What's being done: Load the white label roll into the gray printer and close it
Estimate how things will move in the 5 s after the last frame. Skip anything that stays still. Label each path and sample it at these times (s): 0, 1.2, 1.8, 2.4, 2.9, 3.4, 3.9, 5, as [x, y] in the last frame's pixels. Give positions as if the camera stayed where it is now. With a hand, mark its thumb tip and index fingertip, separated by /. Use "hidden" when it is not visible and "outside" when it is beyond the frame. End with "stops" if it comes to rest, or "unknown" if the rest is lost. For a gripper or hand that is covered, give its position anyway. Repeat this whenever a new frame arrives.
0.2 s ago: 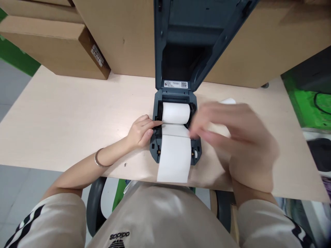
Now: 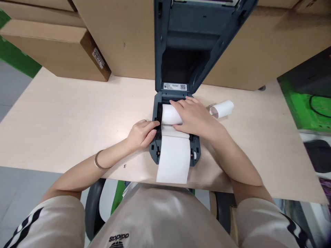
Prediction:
large white label roll: [174, 114] [205, 106] [208, 102] stops
small white paper roll: [221, 110] hidden [224, 109] [219, 115] [196, 116] [175, 121] [173, 114] [173, 116]
left hand: [155, 130]/[161, 125] [154, 130]/[159, 128] [154, 129]/[159, 129] [153, 129]/[158, 129] [154, 129]/[159, 129] [154, 129]/[159, 129] [154, 130]/[159, 129] [165, 173]/[173, 175]
right hand: [175, 122]/[171, 102] [201, 117]/[195, 105] [227, 113]/[223, 101] [216, 116]/[213, 110] [197, 116]/[189, 105] [184, 127]/[170, 124] [186, 166]/[167, 141] [228, 90]/[222, 89]

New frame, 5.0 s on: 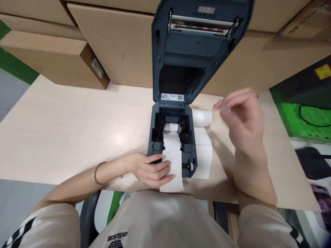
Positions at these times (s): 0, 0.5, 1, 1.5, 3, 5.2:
gray printer lid: [195, 43] [197, 47] [181, 136] [177, 138] [201, 98] [193, 45]
small white paper roll: [171, 127] [171, 128] hidden hidden [171, 129] [231, 133]
left hand: [163, 185]/[171, 186] [167, 184]/[172, 196] [163, 180]/[167, 182] [161, 183]/[167, 168] [150, 151]/[158, 141] [155, 148]/[158, 141]
right hand: [222, 108]/[217, 106] [225, 91]/[199, 75] [206, 133]/[185, 107] unknown

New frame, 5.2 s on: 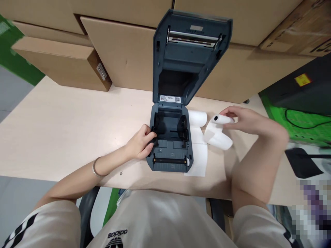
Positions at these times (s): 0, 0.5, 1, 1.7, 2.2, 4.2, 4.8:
gray printer lid: [188, 54] [188, 54] [188, 54] [188, 54] [188, 54] [175, 134] [174, 135]
large white label roll: [198, 118] [198, 118] [197, 121] [169, 128] [168, 123] hidden hidden
small white paper roll: [220, 127] [210, 108] stops
left hand: [154, 144]/[157, 139] [153, 145]/[158, 139] [154, 144]/[158, 140] [153, 143]/[154, 142] [154, 143]/[155, 141] [153, 170]/[156, 147] [159, 176]/[161, 167]
right hand: [219, 126]/[219, 119] [210, 115]/[208, 107] [196, 129]/[190, 117] [173, 137]/[164, 117] [167, 130]/[162, 116] [184, 139]/[176, 103] unknown

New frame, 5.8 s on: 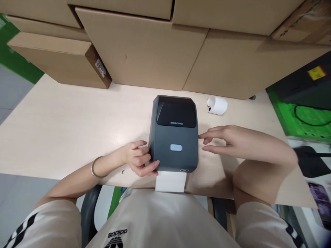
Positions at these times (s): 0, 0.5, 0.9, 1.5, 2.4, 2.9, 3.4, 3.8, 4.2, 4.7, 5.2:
gray printer lid: [175, 134] [181, 131] [199, 70] [191, 49] stops
large white label roll: hidden hidden [172, 123] [172, 123] [224, 102] [199, 113] stops
small white paper roll: [217, 105] [217, 105] [217, 105] [217, 105] [217, 105] [217, 105] [216, 106] [218, 104] [189, 116] [172, 118] [169, 130]
right hand: [204, 148]/[197, 143] [207, 143]/[207, 146] [212, 113]/[204, 100] [176, 126]/[171, 110] [216, 116]/[225, 91] [198, 121]/[194, 107] [211, 117]/[214, 111] [213, 111]/[218, 107] [182, 126]/[193, 117] [170, 130]/[172, 128] [182, 151]/[174, 155]

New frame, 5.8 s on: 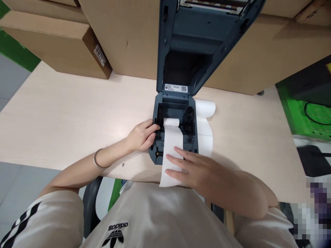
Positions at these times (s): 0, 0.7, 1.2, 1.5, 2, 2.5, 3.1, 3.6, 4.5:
gray printer lid: [201, 34] [201, 34] [201, 34] [201, 34] [211, 58] [178, 128] [179, 128] [187, 97] [204, 30]
left hand: [155, 134]/[160, 131] [154, 135]/[164, 124] [159, 189]/[166, 171] [164, 178]/[167, 170] [163, 169]/[163, 171] [163, 170]/[171, 168] [165, 163]/[172, 164] [161, 182]/[168, 186] [156, 140]/[166, 127]
right hand: [184, 171]/[171, 172] [185, 175]/[173, 172] [199, 147]/[202, 151] [226, 78]/[211, 68] [237, 81]/[202, 71] [188, 138]/[186, 87] [202, 115]/[204, 89] unknown

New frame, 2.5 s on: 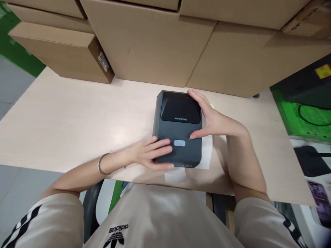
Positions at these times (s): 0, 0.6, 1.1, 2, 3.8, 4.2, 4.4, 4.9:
gray printer lid: [179, 129] [180, 129] [187, 101] [201, 41] stops
large white label roll: [204, 110] [204, 110] [204, 110] [204, 110] [204, 110] [204, 110] [204, 111] [219, 124]
small white paper roll: [174, 125] [174, 125] [174, 125] [174, 125] [221, 115] [218, 111] stops
left hand: [165, 171]/[173, 169] [167, 164]/[174, 165] [163, 183]/[170, 187] [158, 142]/[167, 129] [159, 141]/[162, 133] [159, 141]/[163, 133] [159, 141]/[162, 133] [158, 141]/[159, 135]
right hand: [188, 139]/[186, 91] [201, 116]/[203, 92] unknown

